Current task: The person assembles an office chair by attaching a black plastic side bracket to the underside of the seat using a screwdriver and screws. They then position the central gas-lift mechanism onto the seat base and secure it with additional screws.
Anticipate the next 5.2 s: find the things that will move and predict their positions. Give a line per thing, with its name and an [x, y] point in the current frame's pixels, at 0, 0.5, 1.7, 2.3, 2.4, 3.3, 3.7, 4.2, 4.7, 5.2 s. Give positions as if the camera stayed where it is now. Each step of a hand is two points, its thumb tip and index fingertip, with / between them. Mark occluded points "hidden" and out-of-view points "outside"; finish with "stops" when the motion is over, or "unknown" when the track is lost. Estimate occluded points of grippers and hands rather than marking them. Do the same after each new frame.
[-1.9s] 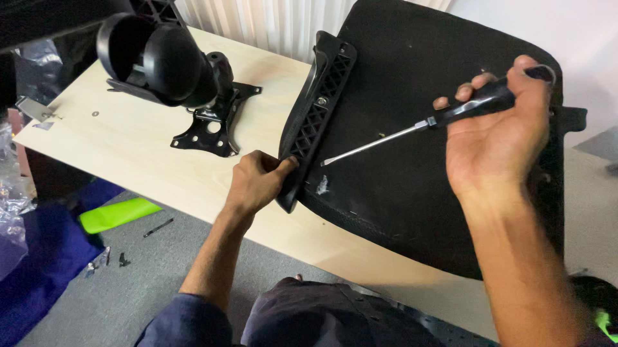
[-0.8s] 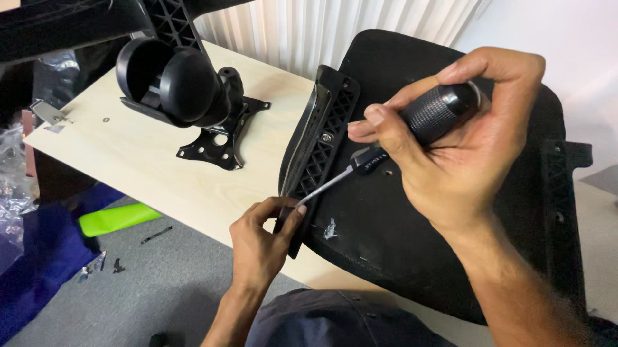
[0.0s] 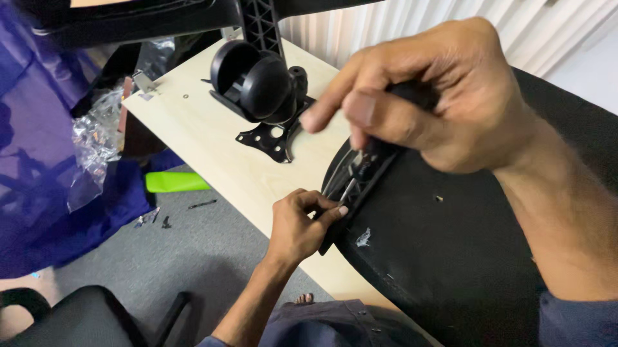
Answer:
black-handled screwdriver: [372, 154] [367, 169] [375, 116] [360, 158] [353, 156] [365, 166] [396, 129] [350, 184] [360, 127] [306, 194]
right hand: [346, 109]/[365, 136] [379, 57]/[388, 122] [332, 80]/[337, 133] [345, 87]/[358, 140] [340, 84]/[353, 140] [399, 101]/[369, 153] [395, 77]/[389, 150] [355, 142]/[341, 194] [364, 65]/[367, 144] [305, 142]/[305, 201]

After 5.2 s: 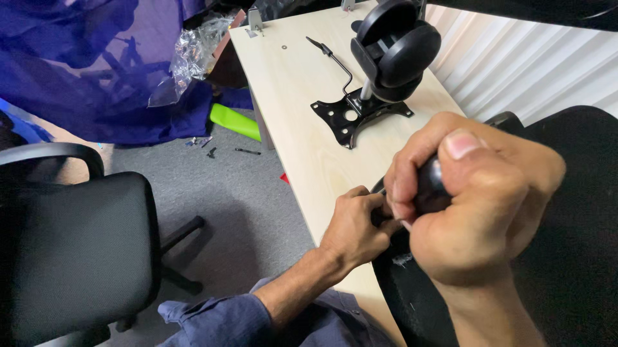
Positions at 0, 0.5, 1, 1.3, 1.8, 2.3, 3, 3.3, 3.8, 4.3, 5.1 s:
black-handled screwdriver: [432, 188] [509, 176] [514, 168] [518, 169] [506, 191] [563, 216] outside outside outside [573, 154] [590, 141]
left hand: [399, 223]/[390, 215] [403, 222]/[387, 221] [405, 225]/[391, 223] [404, 226]/[390, 223] [419, 216]/[393, 188] [404, 218]/[386, 200] [463, 185]/[460, 168] [466, 193]/[463, 177] [463, 187]/[459, 176] [462, 185]/[456, 178] [461, 187]/[452, 183]
right hand: [473, 135]/[416, 195] [572, 116]/[502, 175] [570, 104]/[508, 182] [583, 119]/[512, 179] outside/[583, 173] outside outside outside outside [572, 191]/[574, 139] [601, 158]/outside

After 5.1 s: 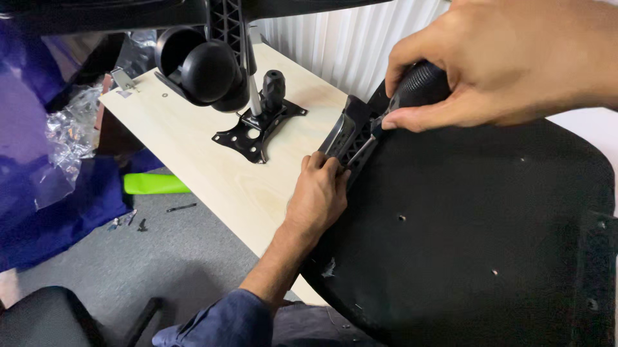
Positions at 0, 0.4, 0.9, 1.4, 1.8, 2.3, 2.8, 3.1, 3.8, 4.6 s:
black-handled screwdriver: [394, 111] [395, 109] [410, 114] [405, 116] [401, 117] [395, 104] [405, 107] [405, 94] [413, 94] [412, 80]
left hand: [347, 174]/[339, 173] [349, 173]/[342, 174] [352, 171]/[342, 170] [353, 170]/[342, 171] [353, 172]/[341, 169] [354, 170]/[344, 165] [356, 174]/[346, 162] [355, 177]/[346, 165] [350, 176]/[345, 160] [366, 193]/[326, 152]
right hand: [403, 123]/[418, 89] [405, 106]/[422, 79] [438, 125]/[417, 100] [408, 127]/[412, 99] [416, 138]/[393, 104] [414, 108]/[399, 88] [405, 104]/[400, 84] [428, 66]/[408, 65] [412, 42]/[416, 43] [421, 30]/[427, 30]

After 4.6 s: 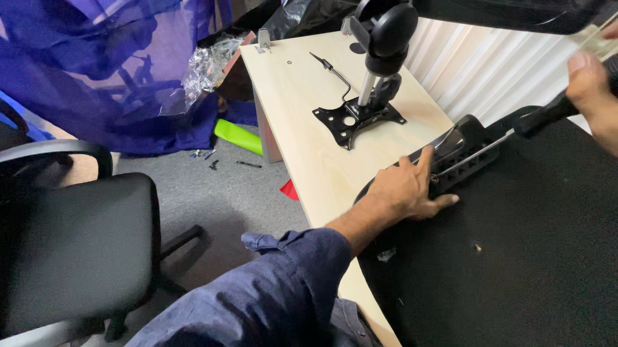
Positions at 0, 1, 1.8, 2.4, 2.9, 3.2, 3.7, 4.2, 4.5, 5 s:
black-handled screwdriver: [534, 122] [565, 159] outside [586, 104] [568, 103] [567, 102] [559, 91] [560, 102] [557, 96] [552, 98]
left hand: [449, 202]/[422, 152] [436, 223]/[416, 174] [484, 166]/[472, 136] [468, 155]/[471, 138] [466, 150]/[467, 141] [464, 151]/[469, 137] [465, 153]/[471, 139] stops
right hand: [568, 75]/[576, 78] outside outside outside outside [609, 70]/outside [601, 57]/[615, 36] outside/[617, 74] outside outside/[602, 87]

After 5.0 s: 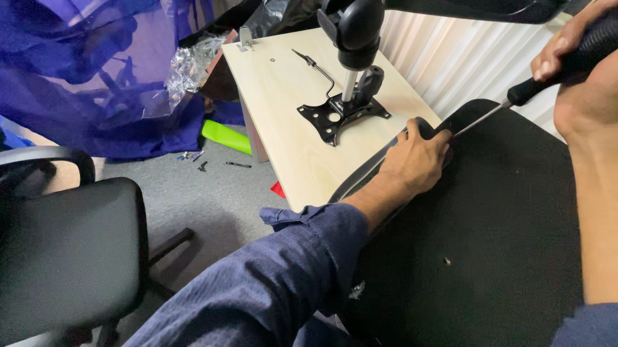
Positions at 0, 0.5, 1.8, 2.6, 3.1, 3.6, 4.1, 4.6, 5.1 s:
black-handled screwdriver: [526, 90] [520, 82] [542, 71] [542, 78] [541, 79] [534, 84] [530, 83] [523, 87] [529, 82]
right hand: outside/[572, 78] outside/[573, 67] [579, 27]/[589, 13] [560, 48]/[593, 24] [559, 46]/[593, 29] [580, 23]/[592, 45] [564, 36]/[576, 40] [552, 48]/[572, 33] [560, 33]/[581, 44]

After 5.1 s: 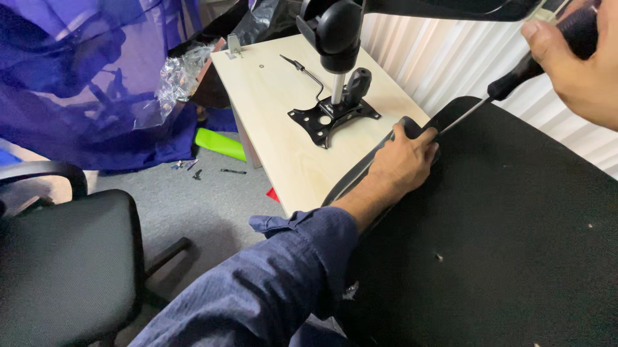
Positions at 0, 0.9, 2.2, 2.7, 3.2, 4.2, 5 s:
black-handled screwdriver: [507, 84] [496, 89] [508, 84] [511, 92] [496, 99] [498, 90] [514, 90]
left hand: [437, 146]/[434, 130] [437, 142]/[434, 128] [435, 153]/[432, 138] [434, 158]/[433, 140] [432, 154]/[429, 140] stops
right hand: [532, 36]/[553, 45] [519, 47]/[536, 62] [533, 36]/[526, 41] [522, 43]/[518, 48] [523, 61]/[564, 53] [518, 37]/[565, 35] [544, 32]/[558, 52]

